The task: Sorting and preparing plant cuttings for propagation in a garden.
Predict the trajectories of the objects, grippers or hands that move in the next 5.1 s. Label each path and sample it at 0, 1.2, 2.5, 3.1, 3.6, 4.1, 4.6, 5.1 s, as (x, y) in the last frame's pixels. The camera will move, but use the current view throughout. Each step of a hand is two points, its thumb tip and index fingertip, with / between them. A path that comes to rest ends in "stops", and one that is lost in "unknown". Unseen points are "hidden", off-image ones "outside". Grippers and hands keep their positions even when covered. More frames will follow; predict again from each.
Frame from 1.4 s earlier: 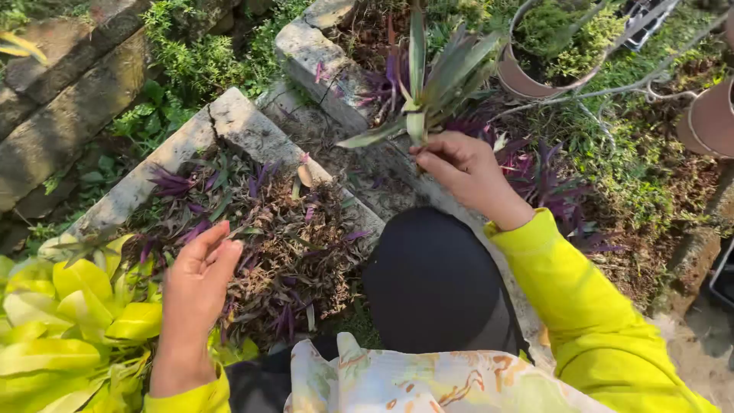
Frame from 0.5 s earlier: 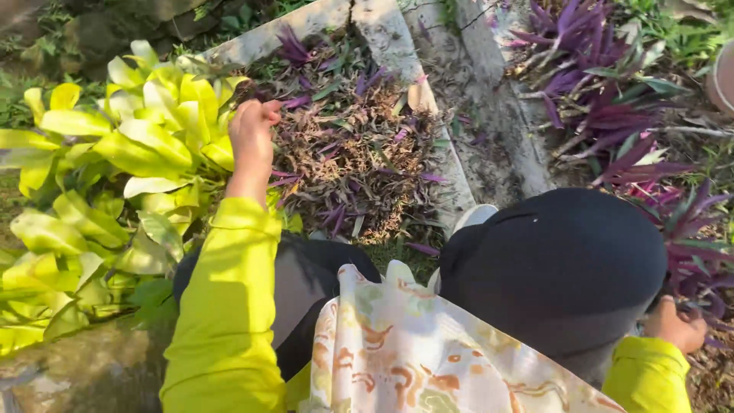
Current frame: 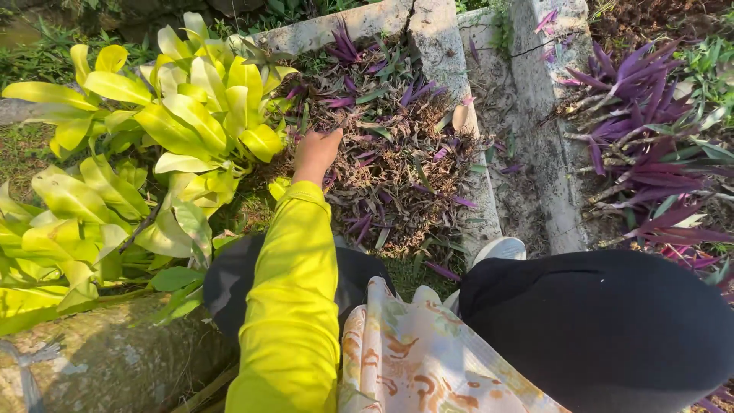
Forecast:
purple plant cutting with long stem: (343, 47) (348, 39) (340, 106) (375, 55) (340, 75) (343, 62) (282, 45) (304, 55)
left hand: (339, 130)/(331, 143) (352, 62)/(348, 64) (294, 70)/(289, 60) (349, 96)/(355, 106) (343, 100)/(354, 93) (336, 86)/(350, 76) (301, 66)/(312, 59) (322, 77)/(335, 78)

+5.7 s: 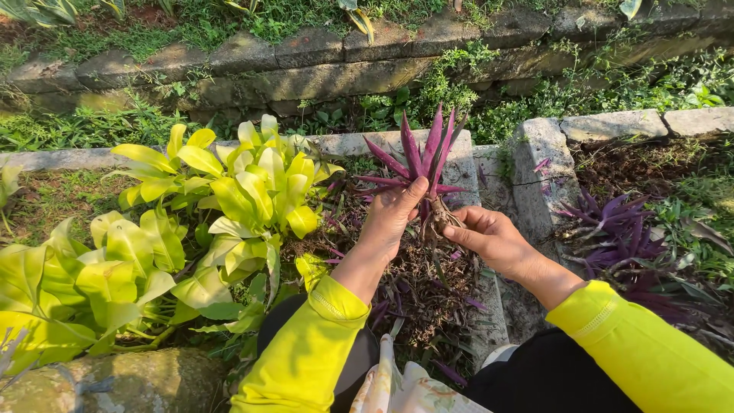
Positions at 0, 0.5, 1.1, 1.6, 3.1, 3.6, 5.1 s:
purple plant cutting with long stem: (423, 166) (414, 175) (432, 186) (413, 172) (418, 187) (413, 180) (435, 183)
left hand: (422, 184)/(424, 191) (430, 193)/(433, 191) (442, 203)/(449, 200) (417, 189)/(428, 186) (442, 212)/(446, 199) (431, 199)/(437, 190) (447, 208)/(448, 209)
right hand: (450, 231)/(444, 225) (445, 237)/(460, 210) (468, 212)/(458, 213) (458, 235)/(453, 198) (464, 219)/(457, 216) (458, 227)/(455, 207) (465, 212)/(463, 213)

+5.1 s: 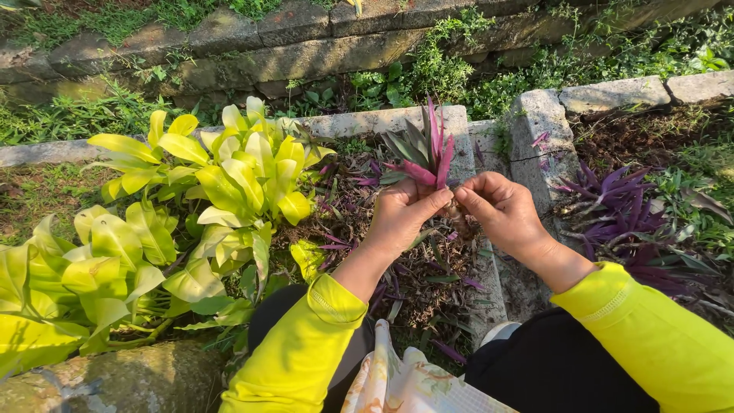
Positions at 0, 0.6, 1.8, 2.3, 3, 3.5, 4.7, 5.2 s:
purple plant cutting with long stem: (430, 166) (397, 161) (422, 159) (421, 154) (419, 148) (409, 158) outside hidden
left hand: (443, 193)/(444, 194) (426, 180)/(434, 177) (435, 187)/(438, 180) (433, 187)/(441, 178) (417, 174)/(436, 171) (431, 185)/(429, 177) (379, 178)/(377, 168) (350, 170)/(356, 173)
right hand: (462, 197)/(460, 197) (455, 218)/(455, 211) (457, 225)/(451, 201) (462, 204)/(454, 200) (456, 252)/(452, 245) (462, 222)/(453, 201) outside unknown

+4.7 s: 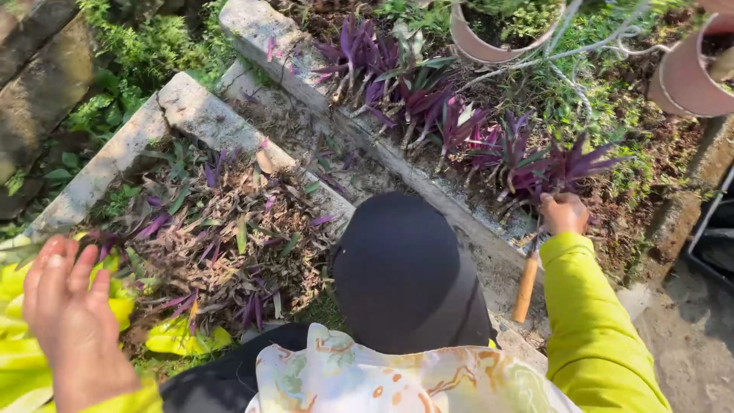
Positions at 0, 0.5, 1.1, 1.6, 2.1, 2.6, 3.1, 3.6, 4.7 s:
purple and green plant cutting: hidden (164, 166) (164, 166) (164, 166) (126, 164) (26, 215) (94, 201) (71, 221) (35, 237)
left hand: (58, 258)/(57, 243) (61, 255)/(83, 246) outside outside outside (48, 239)/(18, 232) (120, 216)/(131, 209) (106, 227)/(117, 212) (18, 254)/(36, 241)

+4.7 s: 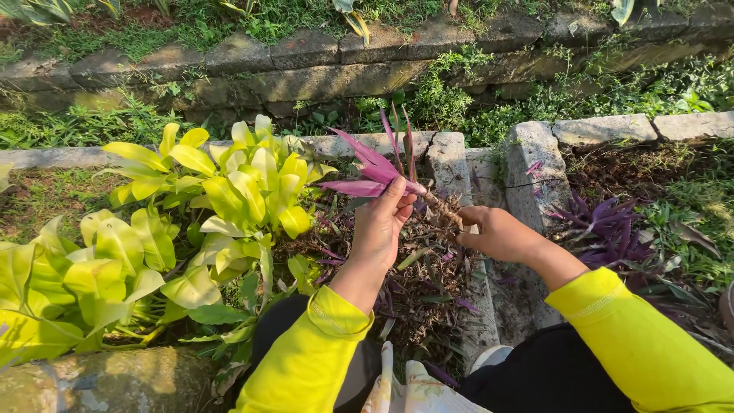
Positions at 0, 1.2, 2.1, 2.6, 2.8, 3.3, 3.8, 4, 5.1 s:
purple and green plant cutting: (387, 174) (401, 183) (421, 189) (395, 184) (391, 184) (375, 176) (369, 174) (379, 176) outside
left hand: (396, 181)/(403, 181) (407, 188)/(411, 192) (430, 203)/(431, 194) (408, 187)/(410, 192) (402, 186)/(406, 188) (391, 180)/(399, 182) (389, 178)/(393, 179) (392, 180)/(395, 182) (392, 244)/(390, 216)
right hand: (459, 242)/(457, 226) (441, 222)/(438, 209) (456, 208)/(449, 210) (460, 209)/(446, 205) (445, 222)/(444, 211) (461, 241)/(453, 217) (447, 237)/(453, 232) (456, 221)/(453, 212) outside

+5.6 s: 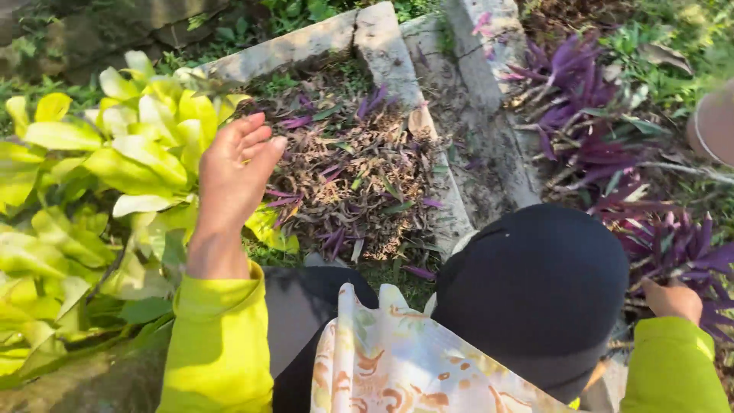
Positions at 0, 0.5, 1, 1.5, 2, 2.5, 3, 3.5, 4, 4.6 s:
small purple plant cutting: (299, 116) (299, 116) (295, 114) (277, 85) (278, 79) (309, 124) (323, 114) (333, 119) (325, 119) (291, 113)
left hand: (279, 144)/(261, 120) (236, 134)/(216, 110) (202, 136)/(178, 117) (219, 120)/(205, 110) (331, 113)/(330, 100) (371, 135)/(373, 144) (353, 130)/(358, 122) (372, 136)/(380, 133) (367, 137)/(367, 123) (332, 120)/(330, 103)
right hand: (644, 283)/(666, 297) (570, 122)/(581, 93) (319, 135)/(303, 121) (312, 88)/(312, 81) (354, 75)/(342, 72) (387, 164)/(387, 134) (417, 151)/(408, 131) (403, 128)/(395, 139) (399, 139)/(395, 130) (419, 120)/(411, 128)

